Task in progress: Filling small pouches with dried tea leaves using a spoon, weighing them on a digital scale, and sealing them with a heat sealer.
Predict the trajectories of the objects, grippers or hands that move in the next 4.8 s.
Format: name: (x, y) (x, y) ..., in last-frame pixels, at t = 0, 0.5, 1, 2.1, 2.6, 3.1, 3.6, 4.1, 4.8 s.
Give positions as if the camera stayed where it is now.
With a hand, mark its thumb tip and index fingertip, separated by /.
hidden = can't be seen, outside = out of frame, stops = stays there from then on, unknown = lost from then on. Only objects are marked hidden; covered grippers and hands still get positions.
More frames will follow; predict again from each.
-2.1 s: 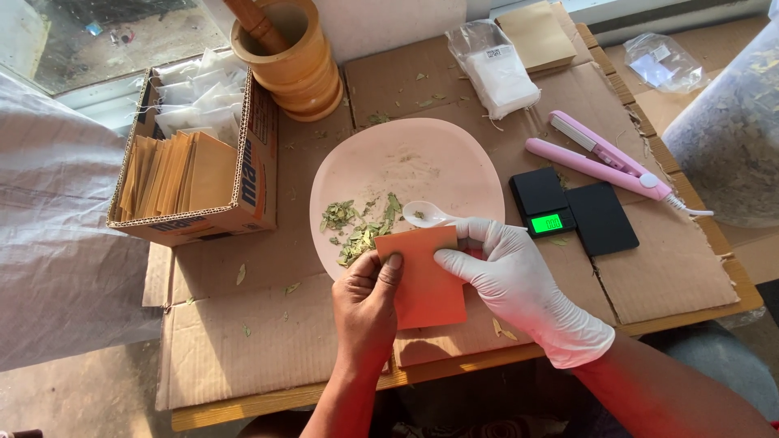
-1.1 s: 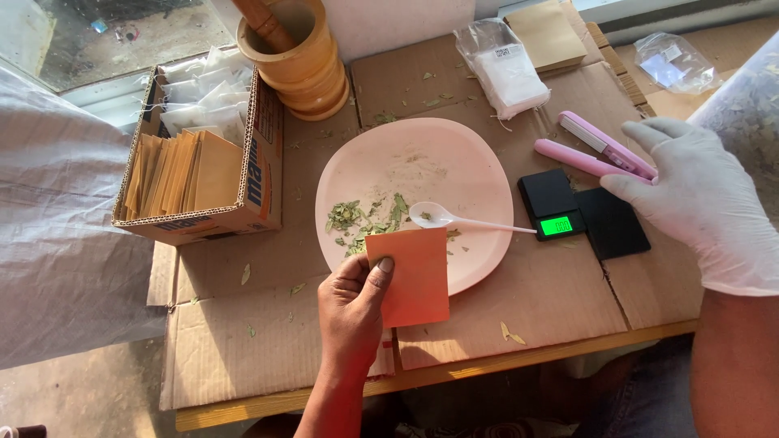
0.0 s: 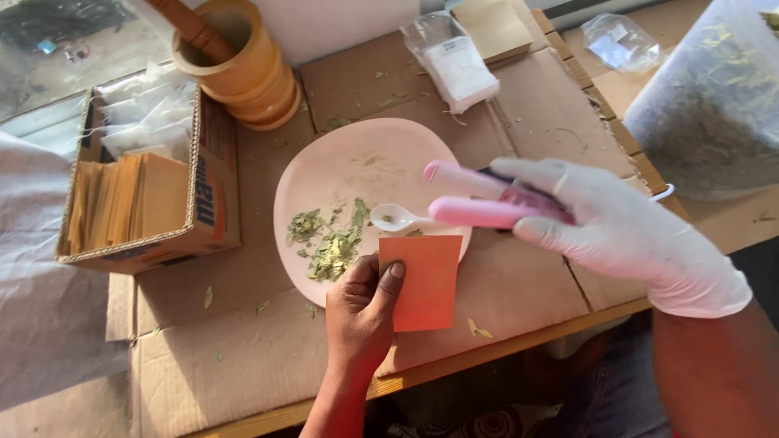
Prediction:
brown kraft paper pouch: (419, 282) (439, 280) (442, 284) (442, 285) (442, 286) (441, 286) (440, 285) (438, 285) (440, 295)
pink heat sealer: (514, 204) (491, 246) (485, 247) (484, 249) (483, 249) (483, 248) (480, 247) (475, 254) (470, 264)
left hand: (396, 266)/(405, 275) (419, 264)/(427, 271) (421, 268)/(429, 272) (421, 270)/(429, 273) (419, 269)/(427, 275) (421, 270)/(428, 265) (420, 270)/(428, 267) (414, 278)/(400, 236) (422, 284)/(412, 253)
right hand: (517, 224)/(492, 165) (492, 266)/(467, 220) (488, 262)/(465, 227) (489, 265)/(467, 231) (487, 262)/(466, 228) (485, 261)/(467, 230) (481, 260)/(466, 232) (480, 265)/(463, 232) (458, 281)/(444, 247)

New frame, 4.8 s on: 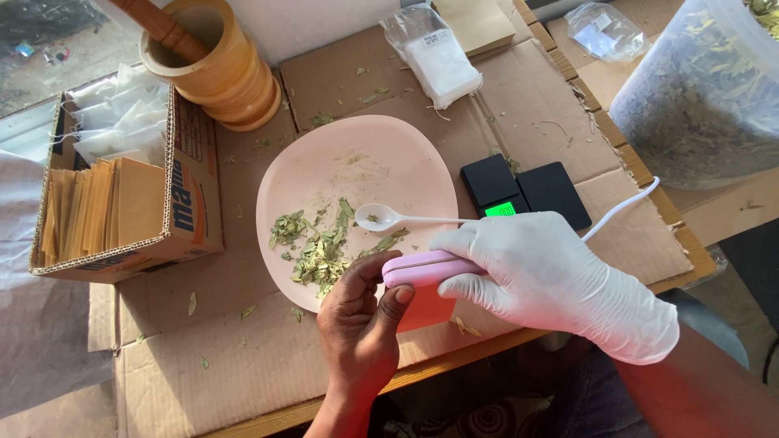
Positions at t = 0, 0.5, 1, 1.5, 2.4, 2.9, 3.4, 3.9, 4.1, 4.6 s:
pink heat sealer: (454, 266) (450, 268) (464, 249) stops
left hand: (406, 288)/(396, 256) (407, 289)/(397, 259) (425, 303)/(422, 282) (425, 311)/(423, 306) (427, 311)/(422, 309) (426, 312)/(418, 319) (426, 311)/(421, 313) stops
right hand: (443, 283)/(429, 248) (438, 284)/(423, 251) (445, 264)/(446, 241) (451, 261)/(435, 227) (450, 260)/(433, 228) (448, 261)/(428, 232) (449, 262)/(432, 228) stops

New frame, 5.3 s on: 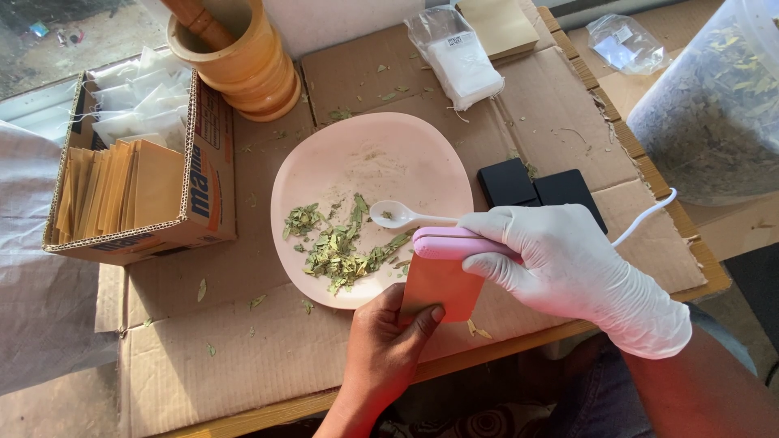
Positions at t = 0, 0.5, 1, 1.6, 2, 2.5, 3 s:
brown kraft paper pouch: (442, 283) (443, 283) (441, 284) (433, 279) (419, 270) (414, 286) (412, 289)
pink heat sealer: (481, 245) (479, 245) (471, 248) (466, 240) (453, 227) (444, 246) (440, 250)
left hand: (438, 309)/(433, 309) (436, 310)/(435, 308) (439, 308)/(430, 315) (429, 301)/(420, 305) (413, 293)/(407, 298) (402, 285)/(398, 303) (393, 280)/(395, 298)
right hand: (466, 262)/(452, 228) (465, 261)/(445, 224) (456, 262)/(424, 238) (453, 257)/(436, 227) (440, 247)/(426, 213) (434, 264)/(416, 229) (421, 273)/(396, 229)

